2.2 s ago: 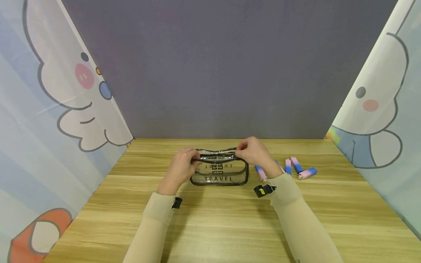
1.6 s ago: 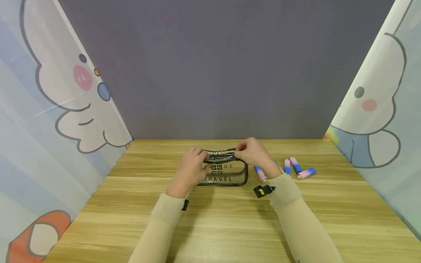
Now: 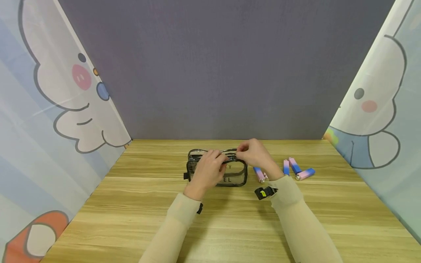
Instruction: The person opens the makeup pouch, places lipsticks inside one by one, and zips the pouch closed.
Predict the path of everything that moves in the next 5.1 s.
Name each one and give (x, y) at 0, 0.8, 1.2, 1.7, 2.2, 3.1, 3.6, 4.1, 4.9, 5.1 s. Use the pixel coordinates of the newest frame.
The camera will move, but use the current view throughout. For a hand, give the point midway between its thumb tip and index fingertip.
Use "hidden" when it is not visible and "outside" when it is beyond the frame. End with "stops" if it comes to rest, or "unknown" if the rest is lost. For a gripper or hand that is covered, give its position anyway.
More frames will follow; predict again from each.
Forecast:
left hand: (226, 165) (226, 165) (226, 165) (226, 165) (235, 164) (239, 163) stops
right hand: (238, 157) (244, 156) (246, 156) (246, 156) (246, 156) (248, 157) (250, 159) (250, 161) (251, 165) (251, 165)

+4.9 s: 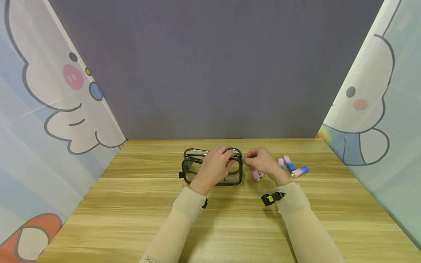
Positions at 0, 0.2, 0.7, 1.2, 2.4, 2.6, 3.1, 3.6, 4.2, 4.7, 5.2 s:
left hand: (234, 163) (234, 163) (234, 163) (234, 163) (232, 163) (227, 163) (211, 166) (201, 166) stops
right hand: (245, 163) (245, 164) (246, 165) (246, 167) (247, 172) (248, 171) (247, 169) (248, 169) (248, 169) (251, 166) (255, 175)

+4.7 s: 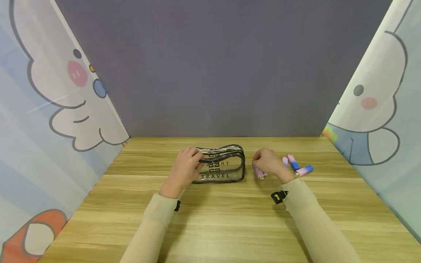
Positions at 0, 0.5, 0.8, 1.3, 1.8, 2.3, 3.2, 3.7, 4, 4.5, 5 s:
blue and pink lipstick: (258, 172) (258, 172) (259, 176) (254, 169) (253, 169) (252, 163) (253, 153) (251, 147) (248, 144) (241, 142) (233, 140)
right hand: (255, 165) (259, 174) (258, 174) (252, 176) (249, 175) (252, 167) (253, 156) (250, 148) (247, 145) (241, 142) (232, 141)

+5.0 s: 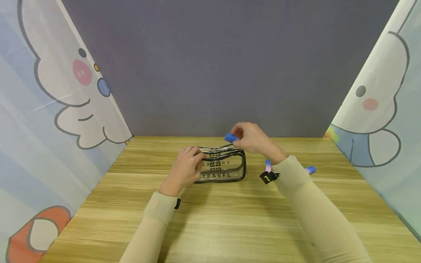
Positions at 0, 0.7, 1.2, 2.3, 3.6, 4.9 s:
blue and pink lipstick: (234, 140) (223, 142) (219, 146) (217, 153) (218, 172) (218, 172)
right hand: (233, 140) (221, 142) (218, 147) (215, 155) (228, 152) (261, 154)

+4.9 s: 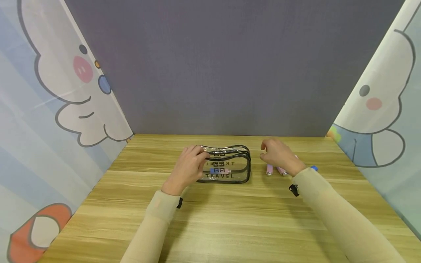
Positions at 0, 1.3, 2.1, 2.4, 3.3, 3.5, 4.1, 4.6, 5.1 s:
blue and pink lipstick: (270, 169) (268, 166) (260, 166) (259, 168) (259, 164) (258, 161) (257, 155) (258, 151) (257, 148)
right hand: (264, 154) (270, 168) (262, 170) (260, 170) (259, 166) (258, 163) (257, 157) (257, 152) (258, 148)

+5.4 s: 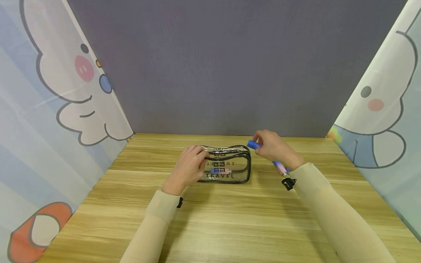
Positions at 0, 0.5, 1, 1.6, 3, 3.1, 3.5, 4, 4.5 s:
blue and pink lipstick: (257, 147) (252, 143) (247, 142) (238, 141) (221, 148) (221, 149) (220, 150) (219, 152) (218, 156)
right hand: (256, 147) (253, 143) (248, 143) (238, 142) (220, 149) (220, 150) (219, 152) stops

